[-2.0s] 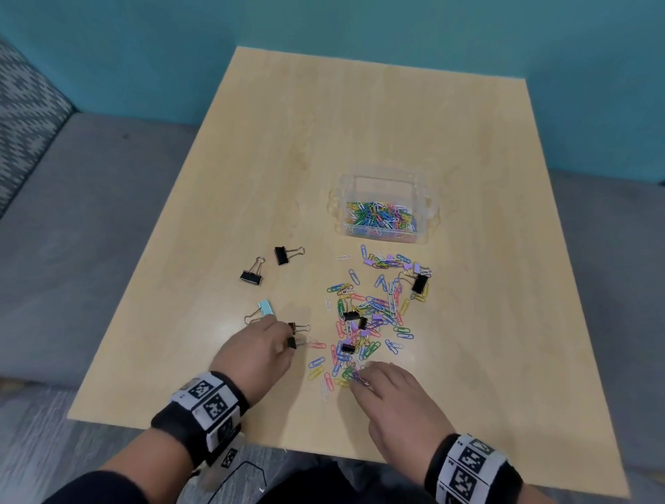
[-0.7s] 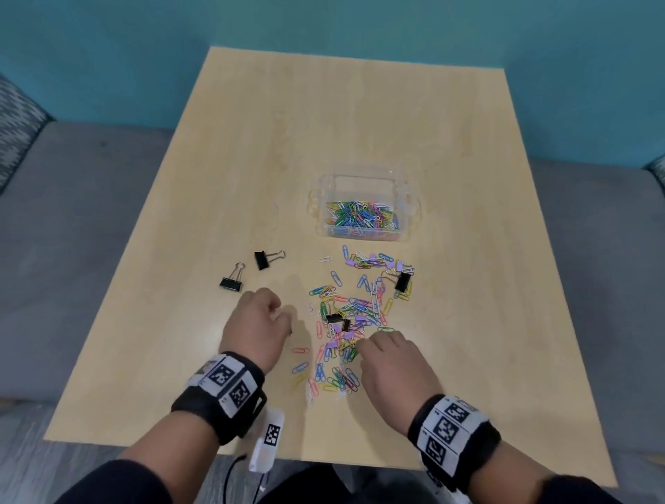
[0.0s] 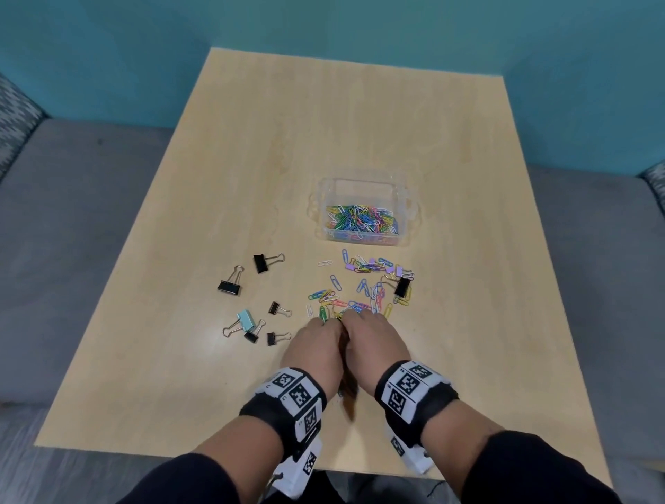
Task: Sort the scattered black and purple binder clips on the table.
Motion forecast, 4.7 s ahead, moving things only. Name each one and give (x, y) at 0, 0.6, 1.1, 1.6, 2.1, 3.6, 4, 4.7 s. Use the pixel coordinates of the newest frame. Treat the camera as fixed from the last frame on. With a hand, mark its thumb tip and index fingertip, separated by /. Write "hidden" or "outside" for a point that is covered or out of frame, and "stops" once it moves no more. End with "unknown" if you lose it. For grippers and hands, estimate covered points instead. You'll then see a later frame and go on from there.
large black binder clip: (402, 287) (402, 287) (414, 284) (446, 300) hidden hidden (447, 301) (447, 301)
left hand: (331, 340)/(339, 334) (292, 316)/(288, 318) (339, 326)/(332, 327) (333, 335)/(347, 328) (340, 330)/(345, 313) (307, 330)/(305, 314) (266, 304)/(269, 295) (349, 261)/(345, 257)
right hand: (354, 337)/(346, 334) (414, 300)/(413, 290) (413, 291)/(413, 281) (440, 303)/(438, 295) (407, 270)/(400, 268) (393, 274)/(383, 268) (430, 266)/(420, 263) (382, 259)/(376, 257)

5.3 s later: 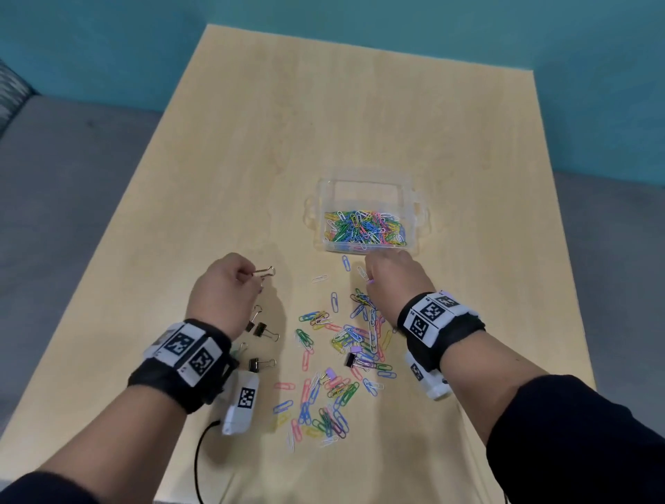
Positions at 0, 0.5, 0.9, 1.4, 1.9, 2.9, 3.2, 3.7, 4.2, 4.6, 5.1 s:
small black binder clip: (350, 360) (350, 360) (350, 360) (350, 360) (350, 360) (226, 370) (216, 379) stops
small purple binder clip: (330, 374) (330, 374) (330, 374) (330, 374) (330, 374) (330, 374) (330, 374) (330, 374) (330, 374) (297, 373) (253, 372)
small purple binder clip: (355, 350) (355, 350) (355, 350) (355, 350) (355, 350) hidden hidden hidden (422, 361) (433, 357) (433, 357)
pile of colorful paper clips: (343, 353) (343, 353) (353, 358) (359, 374) (324, 383) stops
left hand: (254, 277)/(257, 273) (342, 298)/(349, 273) (333, 339)/(342, 308) (349, 314)/(378, 280) (333, 387)/(328, 377) (242, 379)/(243, 377) (209, 380)/(205, 375) (254, 417)/(261, 402) (303, 395)/(310, 381) (302, 413)/(328, 389) (329, 401)/(336, 393)
right hand: (380, 282)/(374, 279) (437, 275)/(421, 271) (382, 351)/(369, 315) (408, 349)/(395, 311) (444, 397)/(433, 370) (356, 379)/(355, 366) (369, 383)/(352, 361) (364, 359)/(343, 349) (436, 367)/(427, 357) (467, 385)/(454, 371) (402, 375)/(391, 337)

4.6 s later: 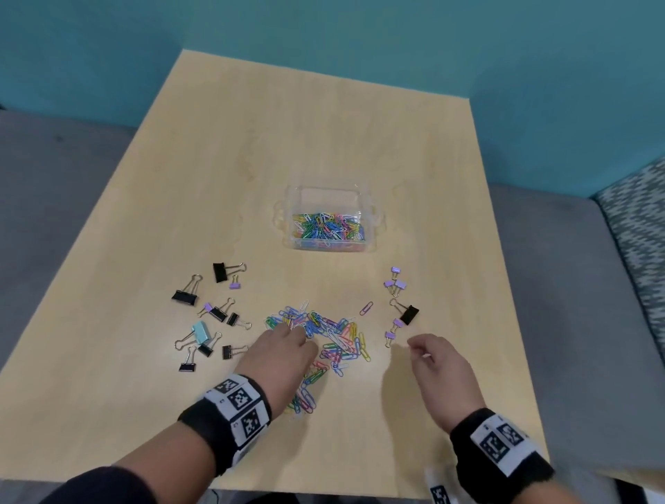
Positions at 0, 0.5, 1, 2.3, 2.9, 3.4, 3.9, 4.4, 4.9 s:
small purple binder clip: (267, 357) (225, 356) (179, 355) (175, 365) stops
pile of colorful paper clips: (325, 341) (325, 341) (325, 341) (303, 353) (306, 366) (311, 341) stops
left hand: (273, 393)/(296, 369) (297, 381)/(303, 369) (193, 352)/(199, 352) (287, 381)/(288, 349) (277, 443)/(277, 373) (283, 358)/(291, 348) (293, 331)/(286, 336) (300, 289)/(294, 293) (312, 219)/(311, 219)
right hand: (417, 356)/(406, 345) (361, 351)/(351, 318) (322, 334)/(307, 301) (320, 362)/(314, 343) (337, 398)/(343, 351) (331, 342)/(325, 340) (334, 330)/(343, 335) (351, 295)/(355, 294) (356, 216)/(357, 214)

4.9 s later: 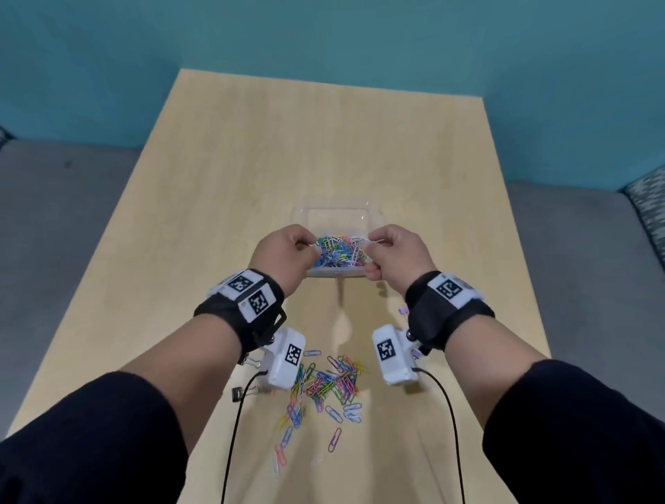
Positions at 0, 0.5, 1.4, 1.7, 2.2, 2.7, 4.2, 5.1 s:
left hand: (319, 251)/(317, 251) (301, 377)/(317, 372) (306, 390)/(307, 377) (299, 383)/(299, 384) (303, 350)/(301, 356) (312, 249)/(315, 238) (296, 435)/(291, 388) (306, 381)/(312, 377)
right hand: (365, 244)/(367, 242) (344, 380)/(336, 374) (346, 394)/(338, 382) (343, 377)/(343, 375) (358, 353)/(356, 354) (364, 246)/(360, 241) (376, 424)/(366, 386) (339, 387)/(333, 377)

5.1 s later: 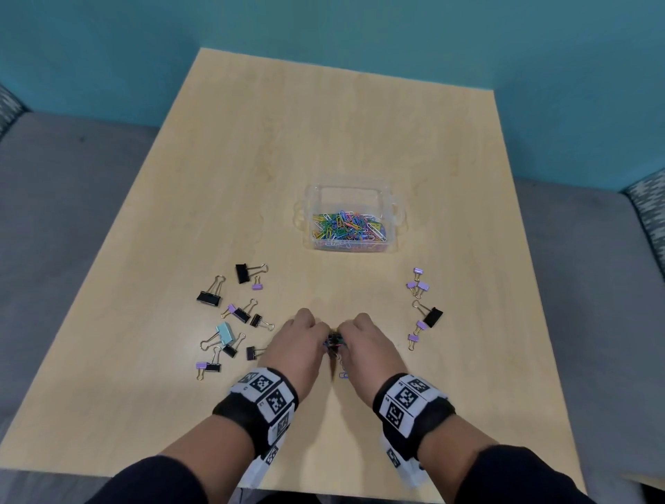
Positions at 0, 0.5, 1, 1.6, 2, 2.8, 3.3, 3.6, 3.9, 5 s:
left hand: (316, 344)/(322, 341) (311, 331)/(314, 339) (339, 216)/(340, 217) (310, 337)/(322, 338) (312, 381)/(311, 327) (320, 320)/(315, 323) (324, 275)/(320, 276) (344, 207)/(341, 208) (309, 246)/(314, 250) (319, 363)/(316, 329)
right hand: (347, 352)/(342, 342) (358, 334)/(362, 338) (364, 217)/(367, 215) (348, 340)/(335, 333) (344, 390)/(345, 336) (353, 324)/(353, 325) (364, 289)/(369, 292) (369, 210)/(373, 211) (381, 249)/(368, 247) (338, 360)/(341, 337)

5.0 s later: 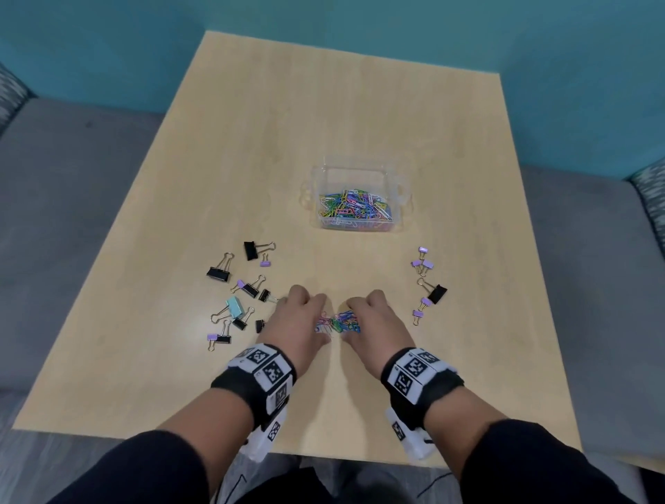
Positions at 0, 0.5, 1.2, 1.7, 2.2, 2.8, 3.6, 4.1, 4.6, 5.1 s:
pile of colorful paper clips: (339, 324) (341, 313) (341, 309) (341, 309) (334, 314) (343, 322) (347, 304) (344, 300) (344, 300) (345, 320)
left hand: (326, 336)/(323, 304) (325, 311)/(326, 311) (328, 283)/(323, 285) (336, 197)/(338, 196) (314, 280)/(331, 259) (321, 334)/(327, 295) (313, 293)/(326, 290) (330, 261)/(336, 263) (322, 204)/(333, 203) (312, 330)/(320, 324)
right hand: (345, 333)/(348, 311) (355, 312)/(353, 312) (372, 282)/(374, 281) (384, 196)/(381, 190) (368, 313)/(350, 293) (358, 341)/(358, 313) (381, 303)/(364, 291) (380, 263)/(373, 267) (395, 209)/(386, 211) (371, 318)/(360, 313)

